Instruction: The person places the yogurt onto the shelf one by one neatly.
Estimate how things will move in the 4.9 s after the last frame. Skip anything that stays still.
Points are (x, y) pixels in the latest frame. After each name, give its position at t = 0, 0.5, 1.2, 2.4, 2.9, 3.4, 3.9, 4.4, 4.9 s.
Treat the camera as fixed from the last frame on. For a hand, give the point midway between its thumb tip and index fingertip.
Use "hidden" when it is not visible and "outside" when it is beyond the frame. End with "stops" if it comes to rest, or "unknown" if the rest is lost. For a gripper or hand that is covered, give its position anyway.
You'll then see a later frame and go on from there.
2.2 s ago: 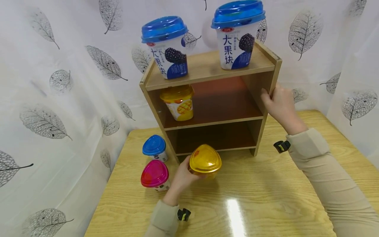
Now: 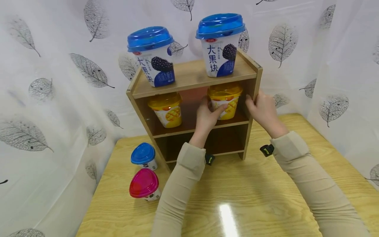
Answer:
left hand: (220, 99) (209, 113) (182, 154) (144, 176) (147, 177) (150, 176) (150, 178) (141, 176) (145, 177)

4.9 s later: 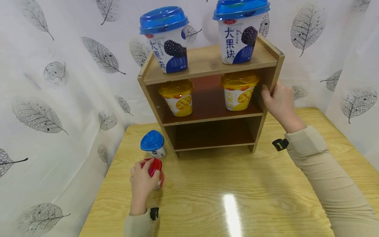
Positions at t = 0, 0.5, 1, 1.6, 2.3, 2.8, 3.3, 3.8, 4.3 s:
pink-lidded strawberry yogurt cup: (152, 172) (152, 172) (154, 171) (154, 170) (155, 170) (156, 170) (171, 166) (185, 161) (187, 150)
left hand: (154, 165) (150, 165) (149, 168) (147, 169) (155, 172) (158, 171) (173, 167) (187, 162) (190, 152)

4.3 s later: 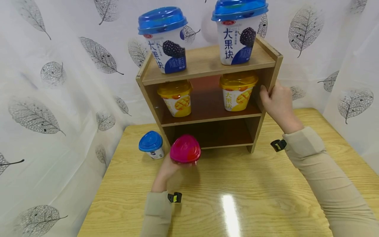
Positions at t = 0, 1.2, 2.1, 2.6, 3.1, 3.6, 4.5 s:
pink-lidded strawberry yogurt cup: (185, 151) (184, 138) stops
left hand: (188, 152) (185, 142) (183, 147) (170, 150) (150, 140) (151, 143) (154, 142)

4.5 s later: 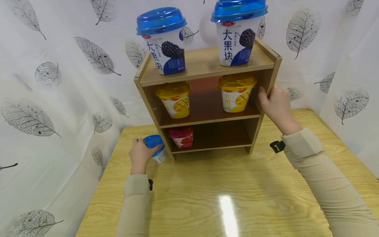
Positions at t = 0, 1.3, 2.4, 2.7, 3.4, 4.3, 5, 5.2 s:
blue-lidded blackberry yogurt cup: (155, 148) (153, 155) (155, 153) (155, 153) (154, 155) (154, 154) (156, 161) (160, 165)
left hand: (152, 143) (160, 143) (155, 144) (152, 146) (150, 150) (150, 154) (152, 161) (156, 165)

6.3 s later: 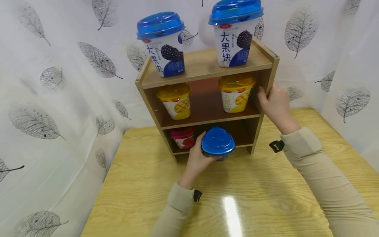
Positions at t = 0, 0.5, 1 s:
blue-lidded blackberry yogurt cup: (218, 144) (227, 136) hidden
left hand: (213, 144) (222, 135) unknown

